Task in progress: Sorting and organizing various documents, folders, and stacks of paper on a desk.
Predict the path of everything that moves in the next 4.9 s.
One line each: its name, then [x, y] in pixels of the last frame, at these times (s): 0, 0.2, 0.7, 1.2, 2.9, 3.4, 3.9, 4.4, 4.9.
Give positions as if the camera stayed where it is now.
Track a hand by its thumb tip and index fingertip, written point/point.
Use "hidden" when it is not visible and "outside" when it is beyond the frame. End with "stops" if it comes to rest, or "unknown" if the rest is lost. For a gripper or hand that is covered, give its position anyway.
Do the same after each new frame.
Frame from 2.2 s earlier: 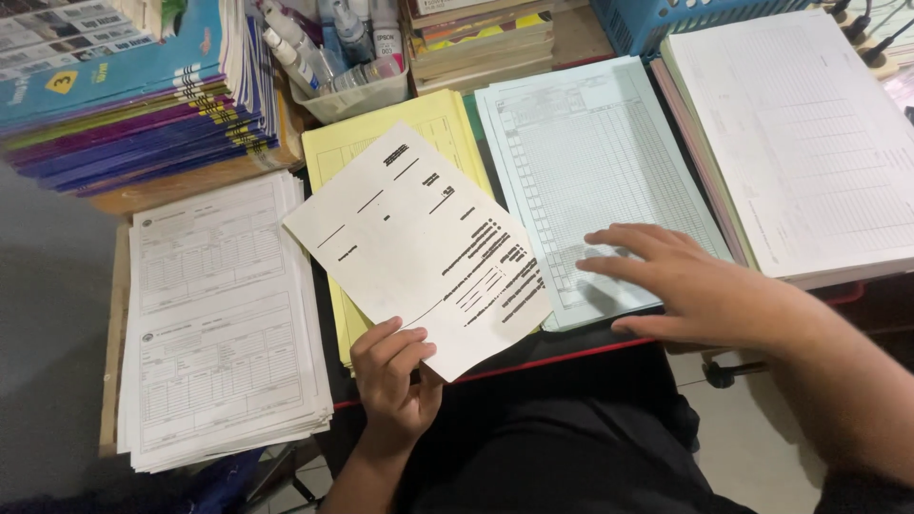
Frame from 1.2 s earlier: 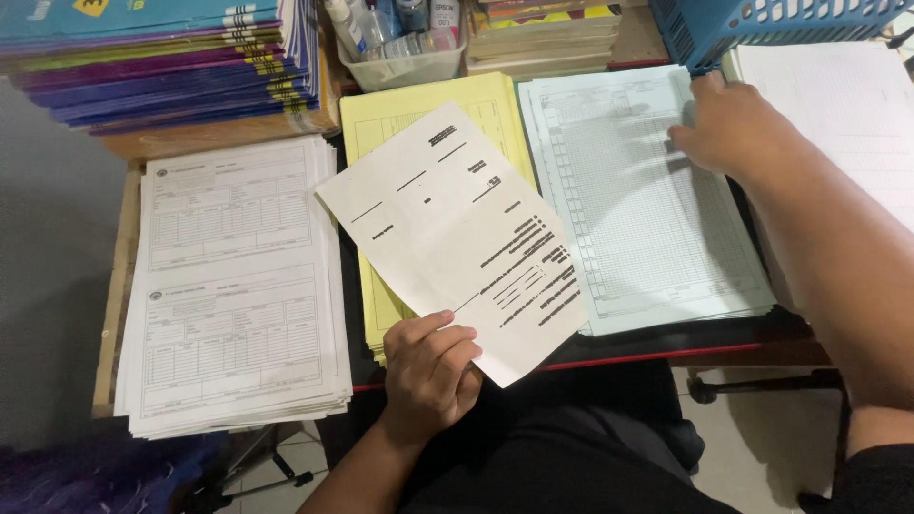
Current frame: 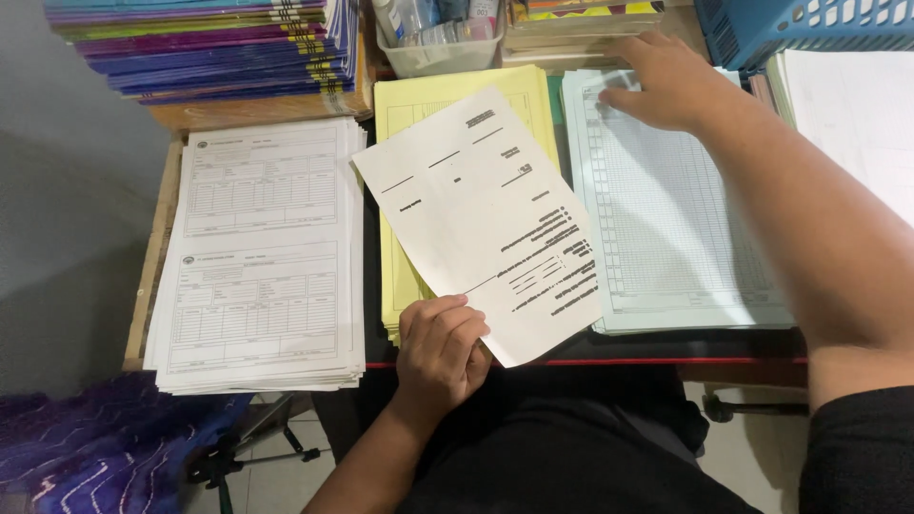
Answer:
white sheet with bold black text: [478, 224] [478, 223] [467, 219] [395, 216] [43, 266] [151, 259] [277, 254] [243, 249] [254, 249]
yellow printed form sheet: hidden hidden hidden [468, 239] hidden hidden [598, 274] [587, 269] [566, 250]
left hand: [472, 335]/[483, 328] [470, 331]/[483, 326] [448, 317]/[452, 313] [400, 305]/[340, 265] outside [223, 103]/[218, 115] [339, 153]/[315, 144] [328, 366]/[289, 259] [256, 383]/[246, 342]
right hand: [601, 97]/[605, 43] [600, 119]/[593, 62] [594, 284]/[573, 226] [620, 276]/[636, 247] unknown

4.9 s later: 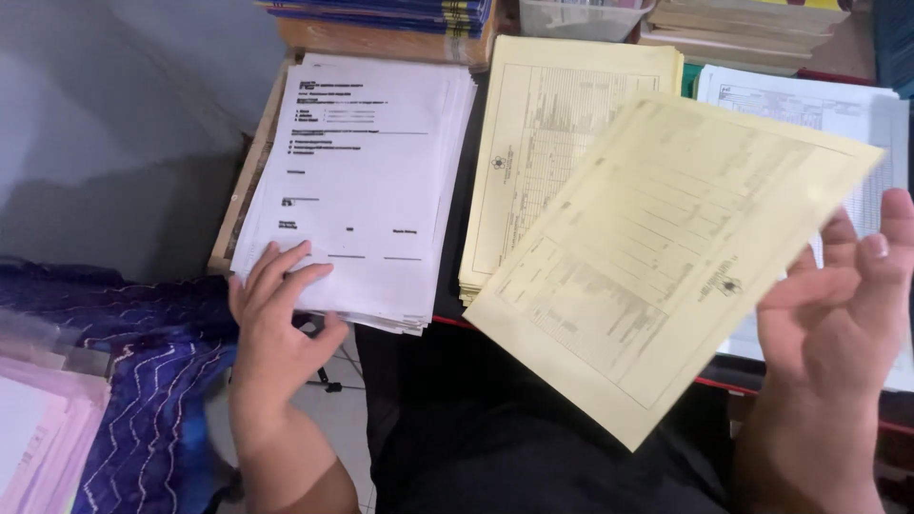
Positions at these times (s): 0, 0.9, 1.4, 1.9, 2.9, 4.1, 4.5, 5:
yellow printed form sheet: [671, 257] [510, 236] [638, 251] [525, 233] [581, 178] stops
left hand: [328, 314]/[328, 273] [463, 346]/[485, 329] [454, 307]/[469, 304] [587, 338]/[594, 334] [553, 308]/[539, 280] [545, 331]/[536, 279] stops
right hand: [860, 239]/[885, 196] [567, 356]/[551, 338] [764, 290]/[832, 233] [639, 304]/[618, 293] outside outside outside outside

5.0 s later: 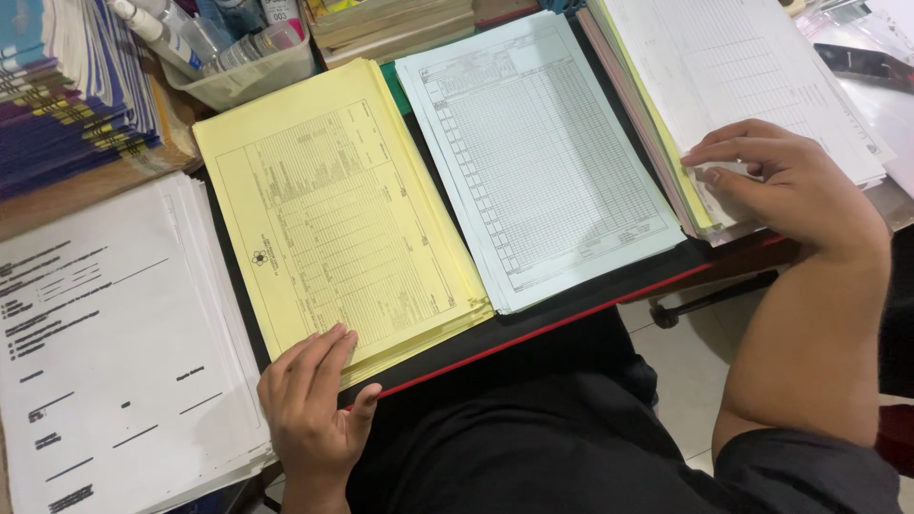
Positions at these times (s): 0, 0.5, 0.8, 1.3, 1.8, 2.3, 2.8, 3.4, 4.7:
white form with faint table: [735, 71] [729, 72] [586, 129] [329, 281] [246, 306] [58, 371] [112, 367] [121, 365] [128, 355]
left hand: [377, 389]/[356, 338] [377, 379]/[354, 339] [377, 365]/[351, 338] [420, 478]/[343, 355] [187, 459]/[146, 436] outside outside/[6, 496] outside [90, 360]/outside
right hand: [705, 172]/[686, 168] [697, 164]/[688, 154] [570, 252]/[581, 232] [403, 390]/[369, 381] [469, 340]/[436, 362] [563, 287]/[544, 278] [560, 280]/[549, 272] [560, 292]/[543, 280] [530, 283]/[523, 286]

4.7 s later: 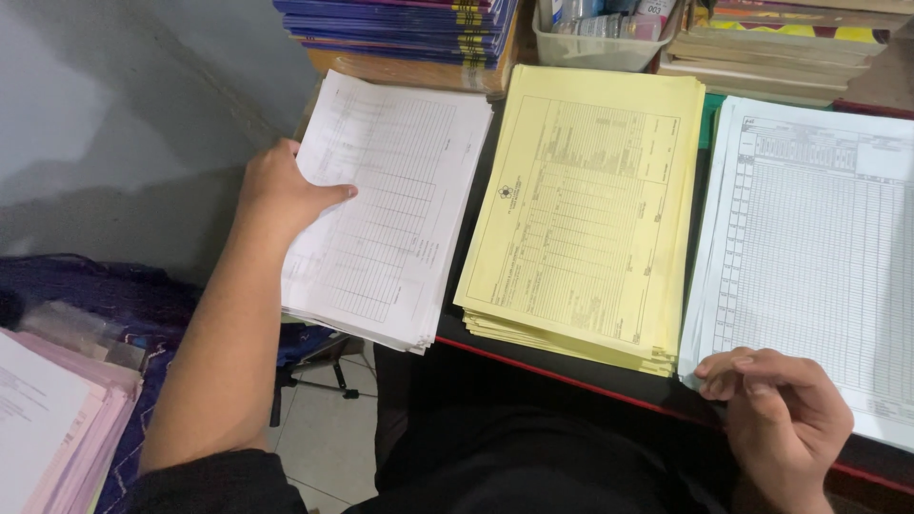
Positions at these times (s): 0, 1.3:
white form with faint table: [383, 204] [274, 132]
left hand: [356, 191]/[304, 155] [173, 136]/[128, 47]
right hand: [750, 375]/[740, 373] [700, 348]/[696, 302]

